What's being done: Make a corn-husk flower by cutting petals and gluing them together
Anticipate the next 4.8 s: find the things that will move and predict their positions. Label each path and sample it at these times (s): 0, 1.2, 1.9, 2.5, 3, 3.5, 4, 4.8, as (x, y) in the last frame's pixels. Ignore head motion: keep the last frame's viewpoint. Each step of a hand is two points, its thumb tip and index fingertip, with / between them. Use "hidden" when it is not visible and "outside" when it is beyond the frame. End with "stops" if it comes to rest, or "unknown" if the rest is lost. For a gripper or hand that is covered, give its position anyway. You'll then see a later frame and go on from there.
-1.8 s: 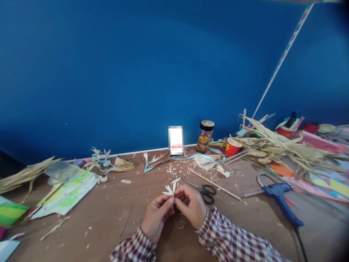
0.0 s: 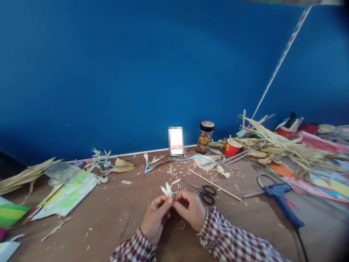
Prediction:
white corn-husk flower: (168, 191) (169, 192) (168, 191) (156, 186) (154, 183) (155, 183) (159, 191) (166, 193)
thin curled husk strip: (181, 223) (181, 223) (181, 223) (181, 223) (200, 233) (251, 204) (198, 200) (177, 209)
left hand: (172, 200)/(172, 201) (172, 200)/(171, 204) (172, 199)/(171, 202) (164, 193)/(162, 194) (161, 191)/(159, 190) (162, 191)/(159, 190) (167, 198)/(167, 194) (171, 202)/(169, 205)
right hand: (173, 202)/(175, 207) (173, 203)/(174, 207) (173, 202)/(174, 206) (173, 205)/(173, 209) (207, 238)/(205, 238) (249, 193)/(246, 194) (200, 170)/(199, 189) (210, 160)/(210, 164)

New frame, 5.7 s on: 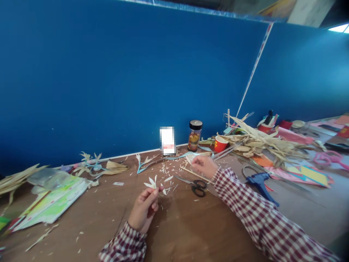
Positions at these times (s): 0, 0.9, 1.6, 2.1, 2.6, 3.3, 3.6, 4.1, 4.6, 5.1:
blue hot glue gun: (260, 183) (260, 183) (262, 178) (267, 177) (271, 163) (262, 163) (265, 172) (253, 185) (202, 172) (178, 181)
left hand: (158, 191)/(155, 194) (157, 190)/(155, 190) (159, 191)/(155, 189) (160, 193)/(156, 189) (161, 192)/(157, 189) (160, 192)/(156, 190) (160, 192)/(156, 190) (160, 192)/(157, 190) (158, 190)/(156, 190) (155, 188)/(154, 185)
right hand: (192, 165)/(193, 166) (206, 153)/(204, 152) (261, 183)/(264, 185) (268, 188)/(273, 186) (274, 180)/(275, 174) (271, 179)/(268, 172) (277, 183)/(263, 190) (249, 197)/(247, 196) (208, 180)/(200, 181) (184, 193)/(181, 194)

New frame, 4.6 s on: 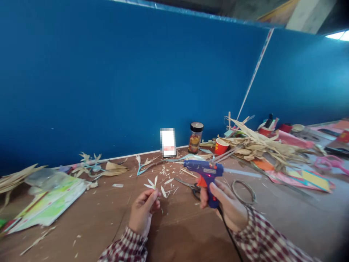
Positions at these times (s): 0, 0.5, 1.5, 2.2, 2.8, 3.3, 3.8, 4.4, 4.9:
blue hot glue gun: (207, 175) (183, 186) (180, 191) stops
right hand: (210, 183)/(201, 184) (185, 196)/(182, 197) (184, 201)/(179, 197) (183, 199)/(180, 201) stops

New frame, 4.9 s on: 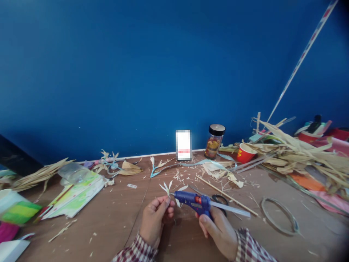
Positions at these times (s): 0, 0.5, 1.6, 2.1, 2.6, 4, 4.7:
white corn-husk flower: (166, 189) (166, 188) (166, 189) (167, 189) (163, 187) (157, 184) (162, 187)
blue hot glue gun: (197, 203) (197, 203) (195, 205) (196, 204) hidden (288, 215) (288, 215)
cut corn-husk petal: (183, 188) (183, 188) (183, 188) (183, 188) (183, 188) (183, 188) (177, 183)
left hand: (171, 198)/(172, 200) (170, 199)/(171, 200) (170, 199)/(170, 200) (170, 199)/(170, 200) (167, 197)/(166, 197) (162, 196)/(160, 193) (166, 198)/(165, 196)

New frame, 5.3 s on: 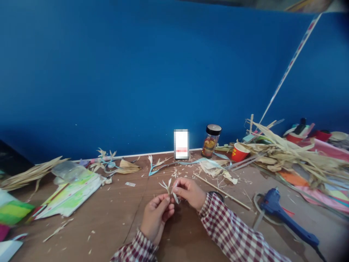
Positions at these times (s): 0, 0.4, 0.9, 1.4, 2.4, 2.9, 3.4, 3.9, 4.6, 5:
cut corn-husk petal: (175, 183) (172, 184) (173, 184) (174, 184) (174, 184) (172, 184) (172, 184) (172, 184) (171, 183) (168, 181)
right hand: (173, 189)/(174, 190) (173, 189)/(173, 192) (172, 190)/(172, 192) (172, 190)/(174, 192) (172, 190)/(174, 191) (171, 191)/(173, 188) (171, 191)/(174, 190) (171, 192)/(173, 192) (175, 184)/(175, 182) (199, 187)/(198, 187)

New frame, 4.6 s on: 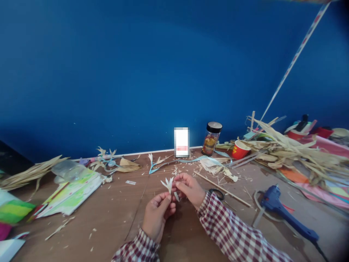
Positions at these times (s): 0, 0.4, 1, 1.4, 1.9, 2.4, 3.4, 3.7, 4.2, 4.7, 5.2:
white corn-husk flower: (168, 185) (165, 183) (161, 182) (162, 183) (161, 182) (165, 183) (170, 187) stops
cut corn-husk petal: (171, 181) (168, 179) (164, 178) (165, 178) (164, 179) (167, 180) hidden hidden hidden hidden hidden
cut corn-husk petal: (177, 196) (177, 196) hidden hidden hidden (172, 187) (173, 185) stops
left hand: (173, 196)/(172, 195) (170, 195)/(167, 193) (166, 192)/(164, 191) (166, 192)/(165, 192) (166, 192)/(165, 192) (168, 193)/(166, 193) (172, 196)/(172, 194) stops
right hand: (175, 182)/(176, 180) (200, 185)/(199, 185) (178, 196)/(177, 196) (181, 193)/(179, 192) (180, 196)/(179, 197) (173, 188)/(173, 186) stops

